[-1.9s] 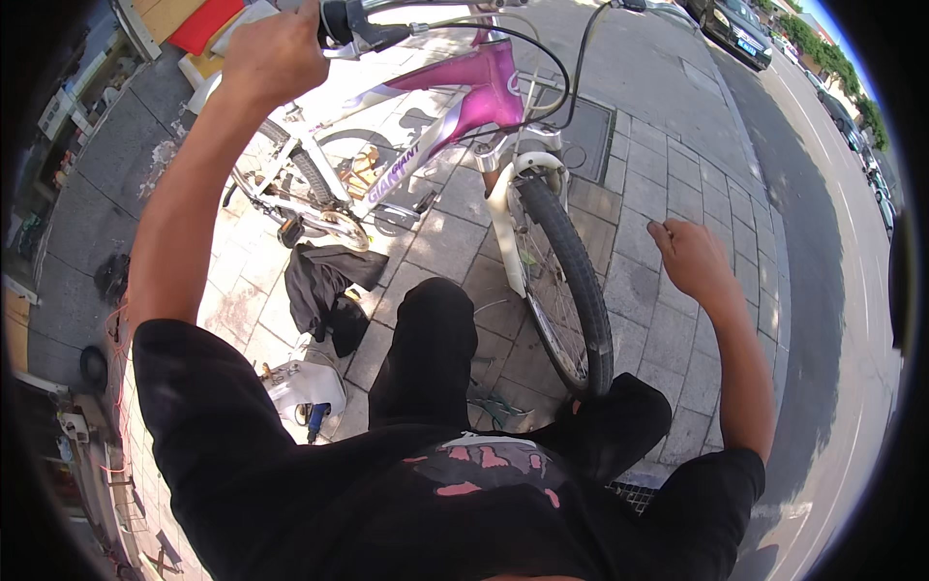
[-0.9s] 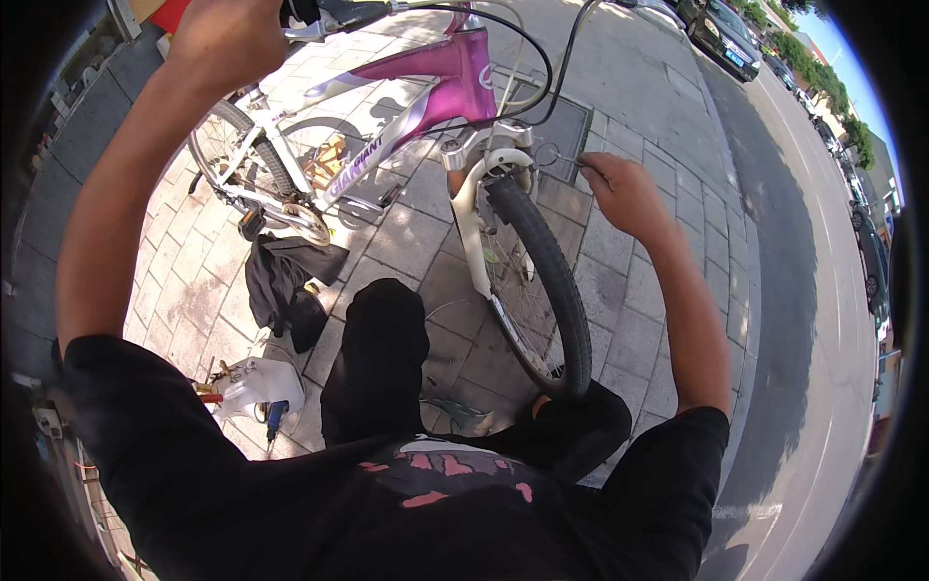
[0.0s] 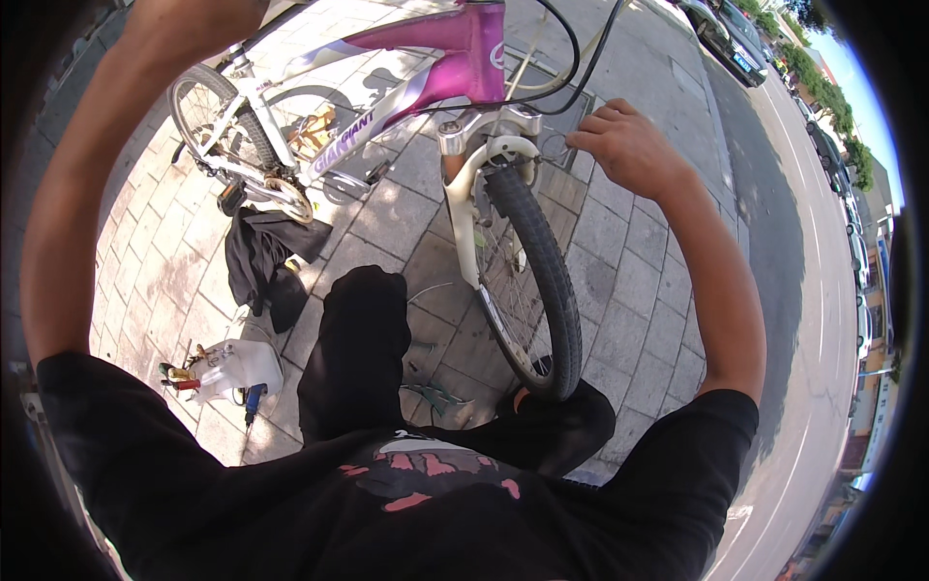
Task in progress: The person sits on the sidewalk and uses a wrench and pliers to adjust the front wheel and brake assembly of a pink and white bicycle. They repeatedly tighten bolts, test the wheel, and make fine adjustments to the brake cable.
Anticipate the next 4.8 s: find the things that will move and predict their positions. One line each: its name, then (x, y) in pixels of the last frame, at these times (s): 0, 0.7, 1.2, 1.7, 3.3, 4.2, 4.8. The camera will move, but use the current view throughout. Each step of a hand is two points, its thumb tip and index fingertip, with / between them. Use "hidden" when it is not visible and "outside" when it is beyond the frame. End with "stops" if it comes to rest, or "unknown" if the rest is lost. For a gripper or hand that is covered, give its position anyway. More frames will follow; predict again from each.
pink and white bicycle: (433, 87) (475, 98) (468, 93) (444, 92) (456, 86) (445, 85) (448, 87)
metal hex key: (566, 145) (594, 160) (582, 172) (573, 184) (552, 157) (554, 161) (547, 164)
left hand: outside outside outside outside outside (226, 9)/outside outside
right hand: (610, 154)/(587, 146) (615, 154)/(593, 147) (586, 173)/(592, 168) (572, 183)/(575, 187) (567, 170)/(568, 162) (547, 170)/(557, 168) (553, 158)/(554, 162)

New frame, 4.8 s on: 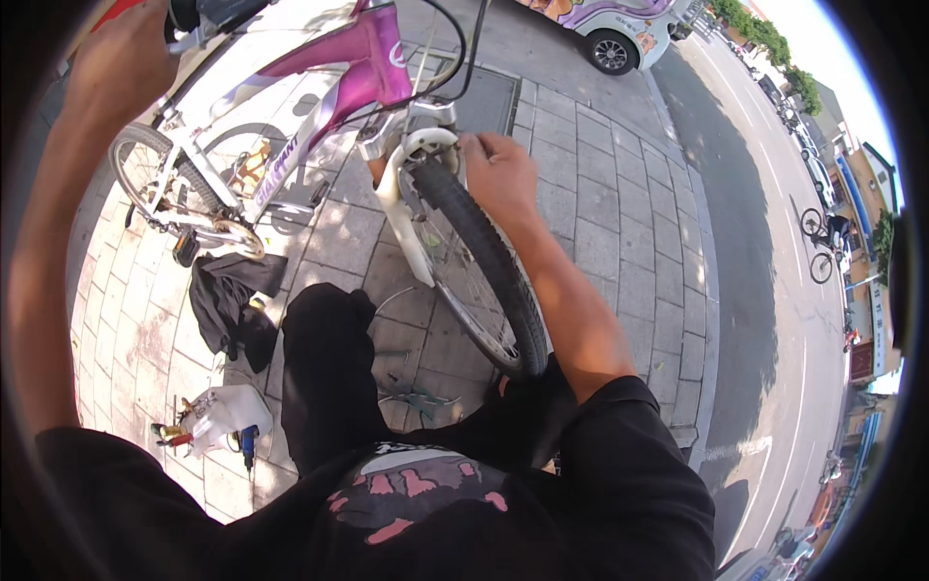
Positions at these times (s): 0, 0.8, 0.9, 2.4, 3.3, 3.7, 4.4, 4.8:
pink and white bicycle: (351, 96) (339, 108) (339, 108) (375, 94) (387, 98) (392, 99) (366, 95) (369, 73)
metal hex key: (464, 148) (543, 253) (544, 256) hidden (467, 287) (479, 283) (503, 243) (538, 267)
left hand: (150, 53)/(159, 1) (223, 74)/(164, 18) (221, 73)/(163, 18) (208, 49)/(181, 5) (188, 65)/(166, 14) (181, 50)/(157, 11) (393, 178)/(410, 178) (404, 140)/(424, 141)
right hand: (468, 140)/(471, 145) (484, 257)/(509, 225) (485, 257)/(510, 225) (464, 282)/(498, 246) (446, 308)/(475, 275) (452, 306)/(480, 269) (475, 266)/(501, 243) (516, 288)/(538, 269)

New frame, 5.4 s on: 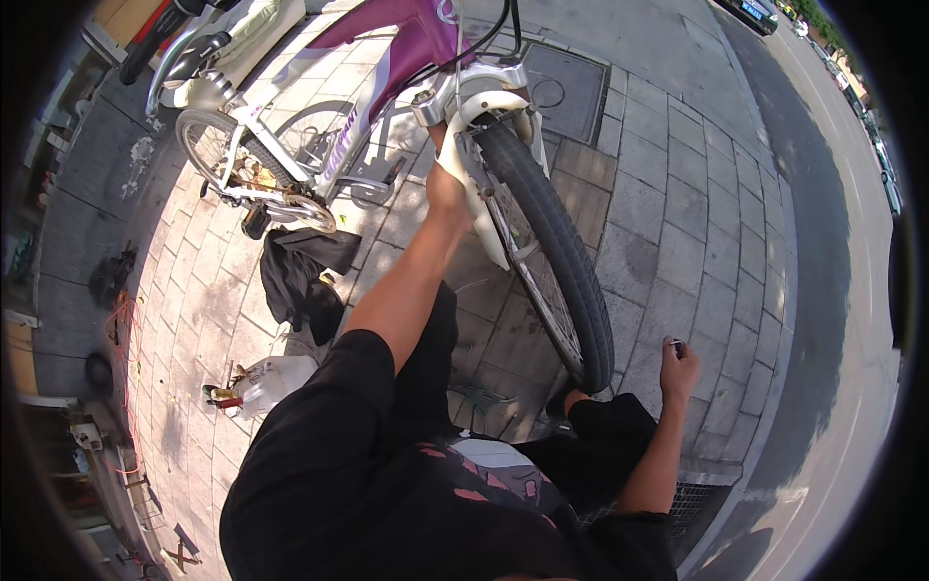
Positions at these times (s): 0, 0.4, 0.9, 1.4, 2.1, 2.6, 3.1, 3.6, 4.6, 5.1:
pink and white bicycle: (406, 58) (404, 61) (405, 62) (411, 61) (412, 64) (410, 61) (409, 70) (407, 72) (436, 220) (432, 77)
metal hex key: (675, 344) (670, 342) (669, 343) (668, 342) (667, 340) (664, 338) (583, 312) (553, 319) (613, 335) (523, 316)
left hand: (451, 140)/(473, 144) (452, 139)/(472, 149) (453, 141)/(473, 149) (453, 143)/(474, 151) (454, 135)/(481, 141) (465, 129)/(488, 124) (453, 146)/(472, 149) (508, 274)/(533, 236) (598, 215)/(623, 190) (518, 347)/(517, 322)
right hand: (671, 339)/(671, 350) (665, 337)/(669, 346) (664, 337)/(667, 346) (661, 338)/(666, 345) (660, 337)/(664, 344) (662, 333)/(663, 346) (562, 321)/(585, 290) (529, 326)/(565, 300) (600, 329)/(602, 319) (528, 326)/(532, 317)

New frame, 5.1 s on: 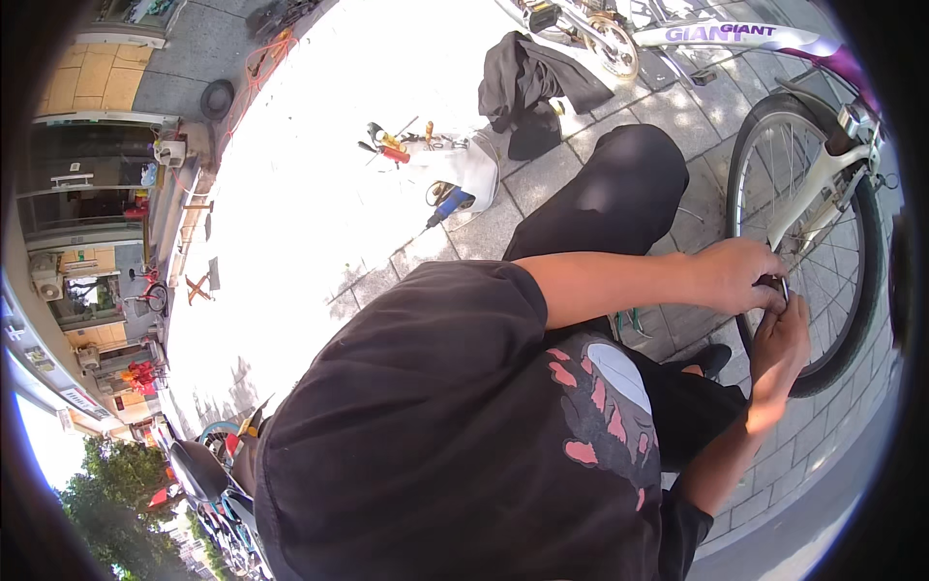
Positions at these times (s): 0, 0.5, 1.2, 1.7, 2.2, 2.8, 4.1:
metal hex key: (784, 289) (728, 163) (572, 66) (418, 127) (432, 122) (356, 129) (362, 178)
left hand: (774, 312)/(778, 289) (705, 147)/(696, 127) (534, 60)/(548, 50) (385, 127)/(390, 119) (408, 118)/(411, 110) (341, 127)/(344, 125) (339, 185)/(342, 182)
right hand: (778, 300)/(780, 295) (732, 200)/(735, 198) (695, 253)/(702, 250) (643, 279)/(651, 277) (638, 273)/(644, 270) (652, 295)/(659, 293) (662, 293)/(668, 291)

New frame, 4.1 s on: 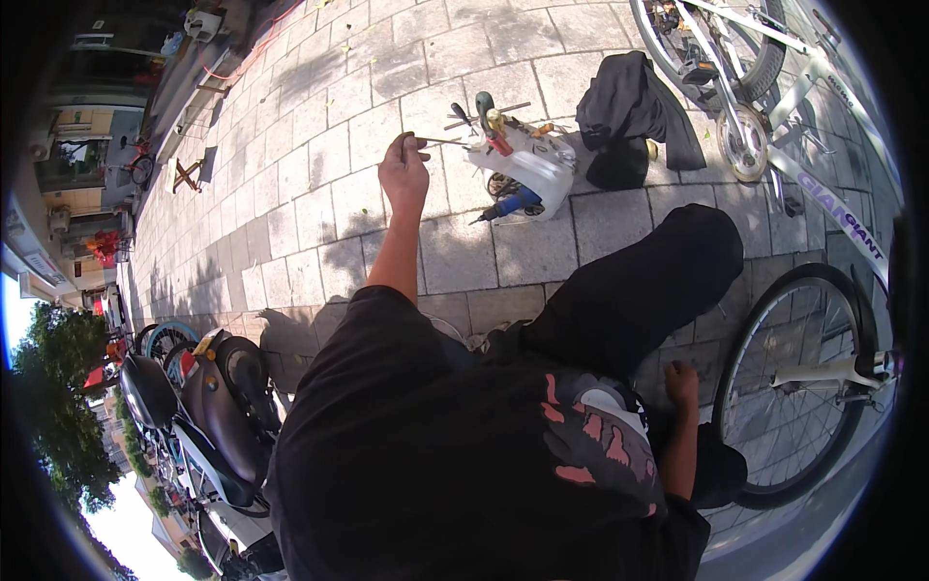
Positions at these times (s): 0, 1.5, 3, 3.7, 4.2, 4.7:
metal hex key: (440, 141) (445, 138) (455, 152) (467, 143) (465, 145) (459, 142)
left hand: (410, 139)/(412, 135) (435, 132)/(430, 130) (451, 147)/(454, 154) (452, 144)/(464, 144) (454, 148)/(444, 147) (457, 138)/(449, 136)

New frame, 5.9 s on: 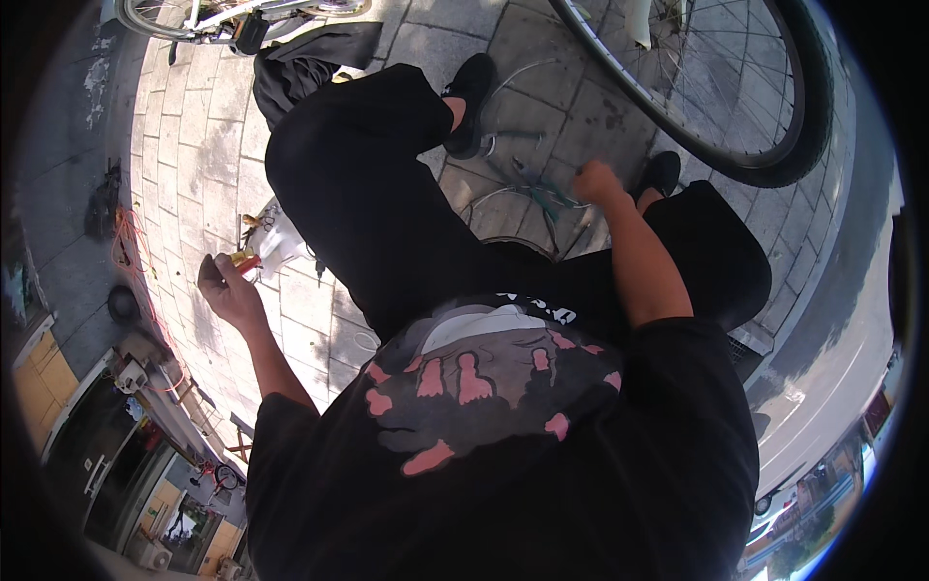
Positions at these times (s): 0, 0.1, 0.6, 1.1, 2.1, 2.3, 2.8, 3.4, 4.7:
dark green-handled cutting pliers: (509, 145) (509, 145) (500, 162) (533, 116) hidden hidden hidden hidden hidden
left hand: (216, 257)/(207, 257) (198, 216)/(188, 213) outside outside unknown
right hand: (575, 176)/(580, 174) (563, 172)/(567, 169) (503, 158)/(503, 146) (508, 140)/(505, 140) (849, 245)/(844, 186) (846, 237)/(847, 160) (813, 236)/(815, 168) (834, 76)/(797, 29) (786, 13)/outside

